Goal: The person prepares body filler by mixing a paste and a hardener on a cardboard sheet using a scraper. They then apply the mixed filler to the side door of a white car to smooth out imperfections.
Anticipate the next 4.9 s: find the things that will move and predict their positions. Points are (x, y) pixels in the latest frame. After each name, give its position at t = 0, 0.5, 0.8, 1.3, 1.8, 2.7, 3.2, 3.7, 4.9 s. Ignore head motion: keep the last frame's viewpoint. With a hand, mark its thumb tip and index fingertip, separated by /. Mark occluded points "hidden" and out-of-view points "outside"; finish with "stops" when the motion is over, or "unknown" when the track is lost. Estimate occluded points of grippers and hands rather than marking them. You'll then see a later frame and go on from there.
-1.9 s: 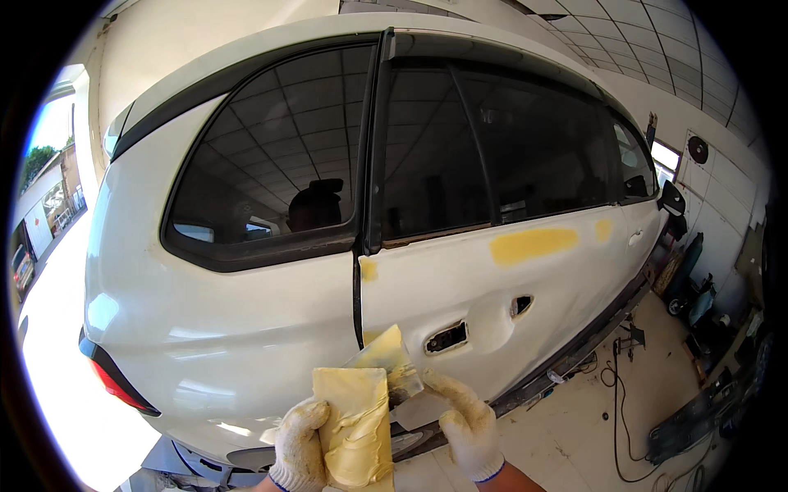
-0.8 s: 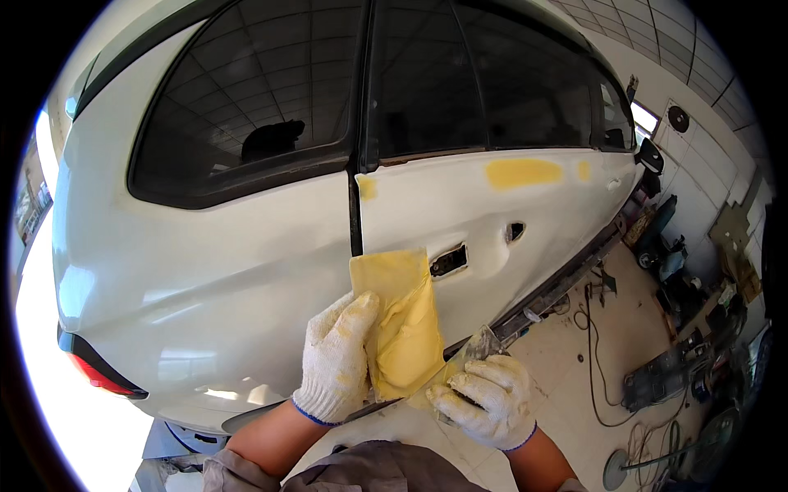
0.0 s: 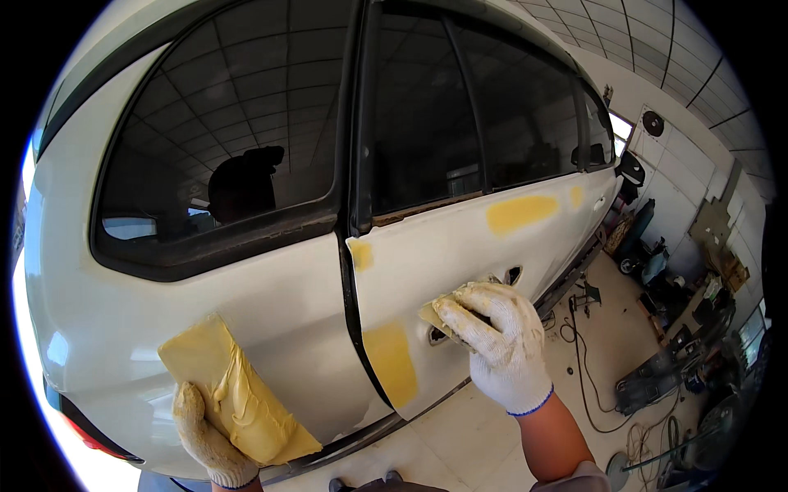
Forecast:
filler scraper: (446, 320) (445, 302) (433, 275) (444, 299) (438, 318) (444, 293) (433, 297) (441, 277) (430, 302)
left hand: (183, 387)/(199, 367) (177, 386)/(195, 366) (178, 391)/(195, 371) (179, 392)/(197, 371) (179, 394)/(197, 371) (182, 397)/(198, 373) (182, 399)/(197, 374) (184, 399)/(198, 374) (195, 406)/(208, 376)
right hand: (470, 334)/(445, 311) (451, 334)/(426, 311) (454, 307)/(421, 280) (445, 330)/(415, 308) (439, 342)/(410, 326) (448, 324)/(417, 301) (436, 330)/(404, 313) (453, 310)/(418, 283) (448, 327)/(419, 302)

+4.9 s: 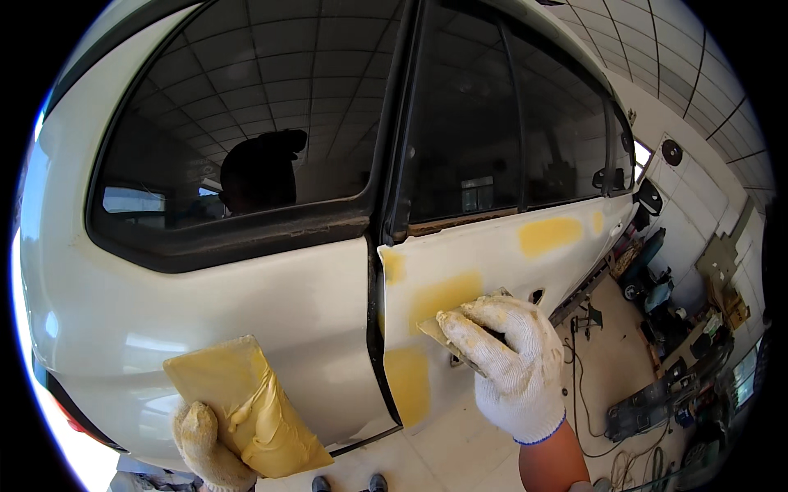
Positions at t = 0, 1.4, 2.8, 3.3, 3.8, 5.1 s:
mixing sheet with yellow filler: (244, 407) (325, 381) (240, 430) (239, 433) stops
filler scraper: (459, 323) (475, 437) (416, 264) (414, 258) (415, 255) (445, 269)
left hand: (190, 410)/(206, 376) (240, 378)/(268, 348) (199, 442)/(209, 401) (193, 444)/(208, 404) (195, 443)/(211, 404) (195, 448)/(216, 405)
right hand: (474, 350)/(450, 324) (445, 467)/(436, 469) (458, 299)/(411, 259) (461, 288)/(418, 256) (456, 266)/(412, 244) (488, 299)/(442, 270)

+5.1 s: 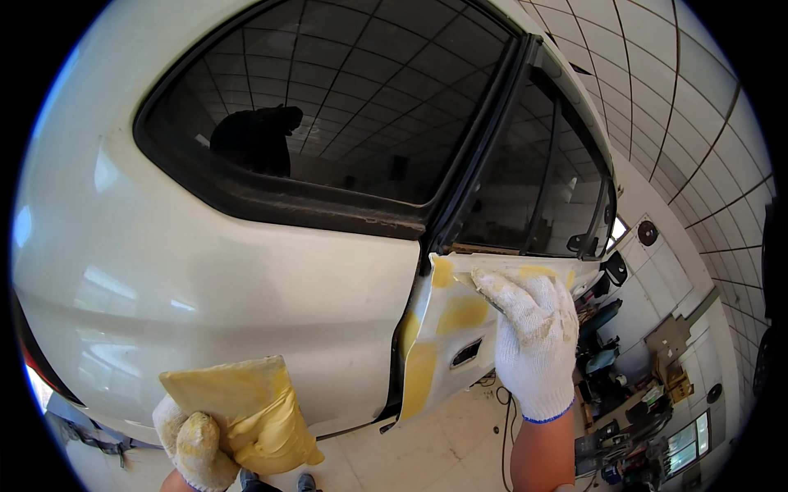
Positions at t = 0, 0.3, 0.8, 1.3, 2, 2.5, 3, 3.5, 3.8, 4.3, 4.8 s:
mixing sheet with yellow filler: (246, 412) (252, 413) (254, 415) (244, 404) (419, 470) (364, 419) (388, 400) (335, 400) (302, 390) (227, 369) (211, 383)
filler scraper: (478, 283) (454, 264) (457, 252) (530, 301) (480, 463) (468, 449) (447, 457) (447, 433) (486, 413) (488, 376) (461, 347)
left hand: (192, 421)/(210, 373) (206, 424)/(230, 381) (207, 425)/(231, 385) (180, 404)/(204, 370) (400, 448)/(422, 445) (322, 422)/(332, 391) (360, 412)/(355, 382) (285, 398)/(298, 362) (244, 374)/(269, 351) (173, 359)/(190, 324) (156, 366)/(173, 327)
right hand: (502, 314)/(480, 282) (511, 280)/(476, 251) (485, 237)/(471, 206) (541, 296)/(544, 221) outside (490, 448)/(484, 432) outside (427, 462)/(443, 463) (480, 427)/(497, 409) (477, 398)/(497, 387) (441, 375)/(456, 361)

